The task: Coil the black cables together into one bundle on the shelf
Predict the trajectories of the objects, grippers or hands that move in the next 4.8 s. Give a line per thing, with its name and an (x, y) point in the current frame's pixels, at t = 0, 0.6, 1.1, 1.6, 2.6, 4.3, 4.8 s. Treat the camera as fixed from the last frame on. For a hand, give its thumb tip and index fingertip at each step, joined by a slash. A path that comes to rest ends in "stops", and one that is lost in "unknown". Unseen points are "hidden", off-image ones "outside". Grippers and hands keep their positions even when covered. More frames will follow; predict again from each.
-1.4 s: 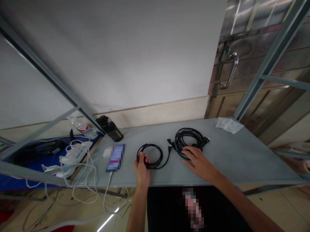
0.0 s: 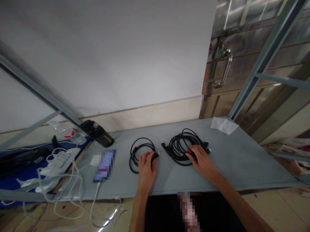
black cable: (186, 148) (220, 138) (204, 157) (189, 175) (193, 174) (190, 180) (186, 189)
left hand: (153, 160)/(155, 153) (156, 161)/(157, 155) (177, 180)/(172, 163) (198, 203)/(214, 197) (194, 215)/(197, 203) (152, 195)/(155, 202) (155, 209)/(158, 205)
right hand: (188, 154)/(188, 153) (232, 140)/(230, 149) unknown

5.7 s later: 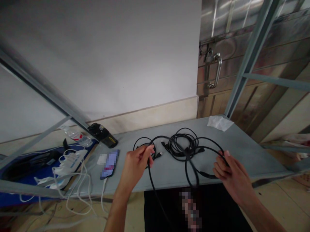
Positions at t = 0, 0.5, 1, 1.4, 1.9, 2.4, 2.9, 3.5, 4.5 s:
black cable: (186, 161) (194, 167) (195, 173) (200, 176) (203, 179) (194, 177) (181, 178) (166, 167) (145, 154)
left hand: (153, 148)/(155, 155) (174, 164)/(174, 165) (177, 170)/(179, 172) (201, 196)/(194, 175) (191, 182)/(200, 185) (196, 205)/(193, 183) (169, 191)/(170, 167) (149, 169)/(151, 171) (150, 165)/(148, 157)
right hand: (223, 153)/(218, 158) (214, 156)/(206, 161) (207, 160)/(197, 171) (219, 167)/(214, 167) (205, 162)/(203, 168) (178, 181)/(180, 176) (165, 211)/(162, 202) (173, 200)/(175, 193) (184, 157)/(183, 149)

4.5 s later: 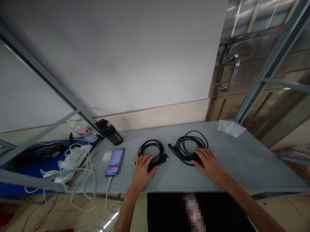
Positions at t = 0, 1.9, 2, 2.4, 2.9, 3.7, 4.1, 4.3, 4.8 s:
black cable: (190, 150) (231, 172) (230, 171) (214, 158) (203, 156) (234, 167) (226, 183) (210, 169) (216, 176)
left hand: (157, 165)/(155, 157) (186, 182)/(176, 174) (184, 184)/(171, 173) unknown

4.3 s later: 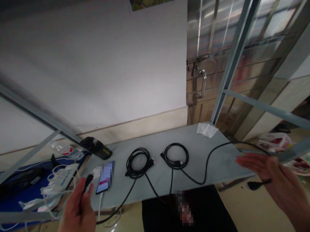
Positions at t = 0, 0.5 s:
black cable: (182, 175) (190, 178)
left hand: (93, 188)/(84, 180) (112, 192)/(106, 187)

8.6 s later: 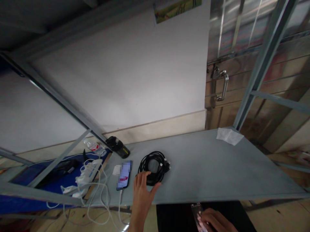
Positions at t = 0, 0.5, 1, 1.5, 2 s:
bundle of coiled black cables: (154, 168) (155, 164) (167, 166) (191, 164) (191, 164)
left hand: (157, 181)/(151, 175) (160, 172)/(159, 168) (176, 175)/(173, 169) (197, 178)/(193, 167) (148, 180)/(147, 178)

